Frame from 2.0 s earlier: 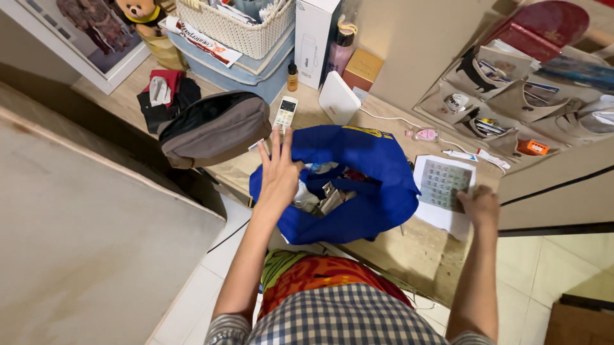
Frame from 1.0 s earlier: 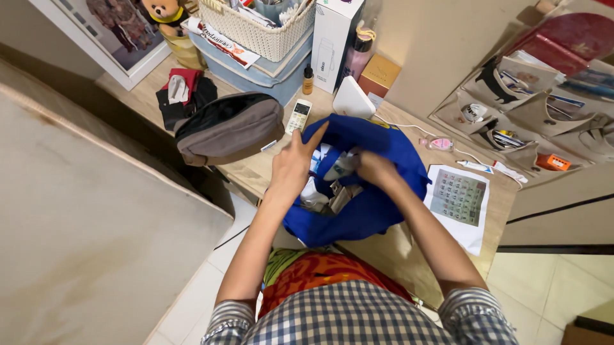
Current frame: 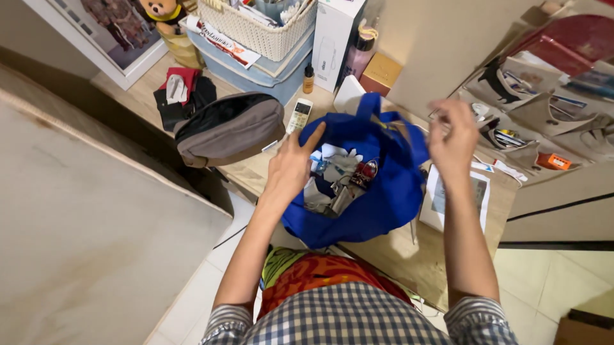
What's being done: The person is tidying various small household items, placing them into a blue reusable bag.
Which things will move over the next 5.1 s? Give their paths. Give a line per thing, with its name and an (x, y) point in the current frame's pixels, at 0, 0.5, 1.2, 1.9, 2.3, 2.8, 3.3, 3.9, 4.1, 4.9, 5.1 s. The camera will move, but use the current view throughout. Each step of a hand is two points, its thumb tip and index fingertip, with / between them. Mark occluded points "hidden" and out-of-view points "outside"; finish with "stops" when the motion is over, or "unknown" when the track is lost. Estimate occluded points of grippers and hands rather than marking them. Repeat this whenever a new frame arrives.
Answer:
blue reusable bag: (353, 180) (344, 177) (346, 179) (343, 181) (343, 181) (344, 184) stops
small crumpled tissue: (342, 165) hidden hidden (359, 175) (365, 178) (412, 163) (452, 177) (442, 203) stops
white paper slip: hidden hidden (342, 172) (337, 166) (339, 176) (340, 178) (344, 173) (325, 173) (325, 172) (331, 156) (331, 158)
left hand: (306, 160)/(323, 124) (301, 159)/(295, 148) (317, 175)/(320, 169) (343, 184)/(338, 159) (334, 180)/(321, 151) (350, 183)/(332, 167) (335, 174)/(332, 173) (317, 163)/(321, 162) (334, 175)/(319, 161) (315, 161)/(316, 156) (316, 163)/(316, 156)
right hand: (435, 120)/(435, 104) (346, 170)/(343, 154) (353, 149)/(353, 144) (347, 155)/(343, 159) (354, 165)/(342, 157) (409, 140)/(394, 151) (445, 171)/(442, 163) (335, 177)/(336, 170) (333, 175)/(329, 167) (355, 166)/(351, 163) (359, 165)/(354, 158)

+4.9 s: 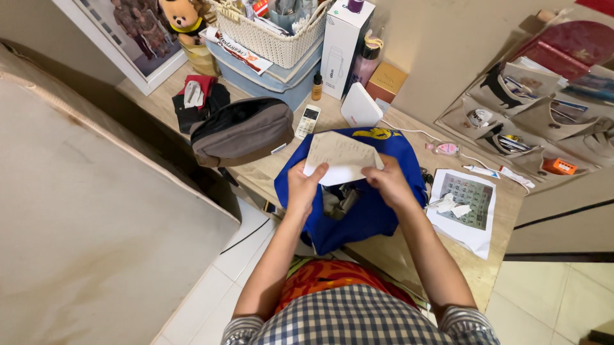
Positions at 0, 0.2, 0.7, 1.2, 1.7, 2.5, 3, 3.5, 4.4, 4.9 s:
blue reusable bag: (349, 190) (349, 190) (349, 190) (355, 185) (351, 186) (344, 187) (347, 182) (339, 178) (344, 181) (348, 179)
white paper slip: (342, 158) (341, 160) (370, 138) (454, 166) (453, 188) (460, 193) stops
left hand: (325, 164)/(326, 159) (326, 165)/(326, 159) (358, 167)/(370, 154) (334, 174)/(337, 167) (332, 175)/(330, 169) (319, 173)/(327, 157) (298, 150)/(301, 138) (297, 129)/(309, 141) (296, 140)/(284, 121) (370, 172)/(364, 148)
right hand: (364, 170)/(360, 167) (368, 169)/(363, 162) (353, 166)/(373, 114) (452, 154)/(460, 150) (463, 161)/(460, 168) (340, 191)/(328, 180) (373, 153)/(374, 151) (370, 153)/(370, 163) (334, 172)/(333, 168) (376, 167)/(378, 170)

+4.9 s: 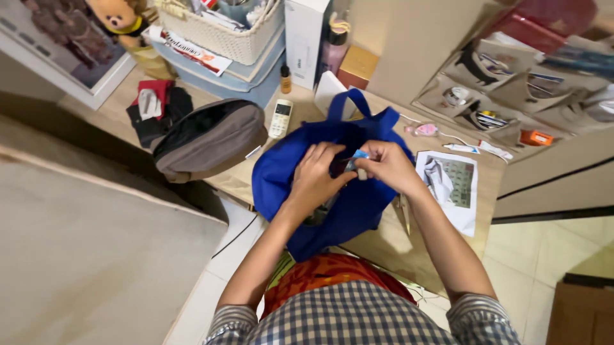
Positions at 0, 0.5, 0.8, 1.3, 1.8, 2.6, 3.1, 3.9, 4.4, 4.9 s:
blue and white wrapper: (360, 160) (429, 159) (435, 173) (428, 187) stops
white medicine strip packet: hidden hidden hidden hidden hidden (355, 177) (346, 182) (326, 179) (322, 176) (291, 171)
small printed wrapper scrap: hidden hidden hidden hidden hidden hidden hidden hidden (352, 186) (439, 163)
left hand: (351, 172)/(341, 147) (342, 169)/(341, 166) (341, 171)/(339, 167) (326, 192)/(319, 190) (319, 233)/(311, 201) (333, 178)/(326, 160) (336, 181)/(342, 167) (311, 169)/(326, 167) (325, 180)/(320, 154) (290, 168)/(286, 163)
right hand: (357, 162)/(359, 164) (429, 157)/(427, 156) (447, 171)/(452, 159) (344, 192)/(330, 192) (365, 220)/(357, 192) (357, 168)/(356, 160) (350, 176)/(347, 178) (360, 176)/(350, 174) (350, 179)/(349, 179) (457, 149)/(456, 149)

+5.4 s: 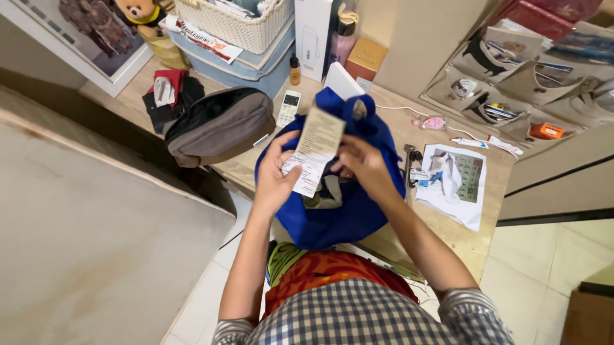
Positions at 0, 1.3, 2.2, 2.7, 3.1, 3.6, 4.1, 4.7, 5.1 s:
white medicine strip packet: (313, 153) (284, 167) (317, 152) (311, 157) (308, 154) (244, 167) (218, 168) (221, 167) (243, 164)
green hair claw clip: hidden (345, 160) (335, 154) (344, 150) (339, 151) outside outside outside (275, 10)
white face mask: hidden (330, 168) (335, 179) (331, 171) (324, 178) (314, 161) stops
left hand: (300, 168)/(295, 134) (280, 162)/(278, 155) (336, 162)/(326, 138) (317, 164)/(316, 151) (319, 165)/(312, 143) (262, 172)/(260, 153) (235, 168)/(234, 153) (237, 167)/(236, 153) (257, 168)/(259, 153)
right hand: (340, 158)/(333, 144) (343, 170)/(341, 151) (335, 164)/(330, 144) (350, 163)/(348, 134) (351, 159)/(341, 129) (238, 13)/outside outside outside (278, 16)/outside

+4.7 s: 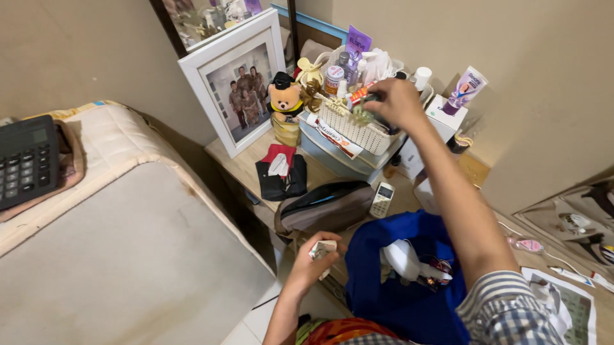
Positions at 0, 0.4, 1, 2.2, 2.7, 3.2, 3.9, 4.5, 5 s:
white medicine strip packet: (322, 250) (343, 252) (348, 255) (399, 253) (357, 262) (374, 263) (403, 277) (390, 269) (383, 271)
green hair claw clip: (364, 113) (402, 131) stops
white face mask: (401, 259) (401, 259) (401, 259) (418, 267) (379, 255) (398, 257) (412, 263) (417, 266) (417, 272)
white face mask: (434, 273) (434, 273) (434, 273) hidden (392, 252) (425, 267) (419, 265) (424, 262) (423, 269)
left hand: (338, 255)/(339, 240) (357, 260)/(361, 246) (364, 262)/(365, 247) (420, 264)/(408, 235) (371, 252)/(365, 246) (388, 256)/(385, 249) (422, 277)/(413, 262) (404, 264)/(403, 259) (400, 264)/(402, 267)
right hand: (365, 109)/(371, 92) (406, 137)/(398, 117) (419, 138)/(401, 118) (425, 259)/(426, 259) (393, 262)/(391, 246) (429, 262)/(428, 259) (434, 260)/(430, 262) (453, 264)/(448, 253) (455, 271)/(455, 268)

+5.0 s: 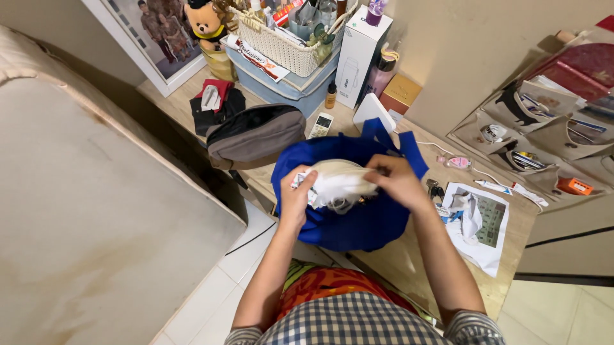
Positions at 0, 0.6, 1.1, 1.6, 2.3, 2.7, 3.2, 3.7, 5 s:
white medicine strip packet: (303, 182) (316, 185) (318, 186) (315, 184) (241, 165) (228, 156) (207, 150) (289, 173) hidden
white face mask: (338, 182) (339, 188) (340, 191) (343, 186) (289, 114) (249, 151) (230, 105) (242, 110) (242, 110)
white face mask: (344, 179) (342, 188) (344, 191) (346, 186) (291, 115) (251, 151) (232, 105) (244, 110) (244, 110)
left hand: (318, 174)/(320, 177) (329, 176)/(330, 175) (336, 184)/(333, 181) (334, 187)/(328, 178) (239, 153)/(245, 143) (229, 147)/(232, 147) (200, 140)/(207, 133) (286, 174)/(293, 172) (304, 153)/(311, 136)
right hand: (370, 176)/(371, 174) (352, 177)/(342, 172) (339, 176)/(344, 172) (344, 176)/(345, 170) (294, 98)/(291, 86) (238, 138)/(235, 132) (256, 83)/(258, 59) (367, 180)/(362, 179) (382, 173)/(385, 169)

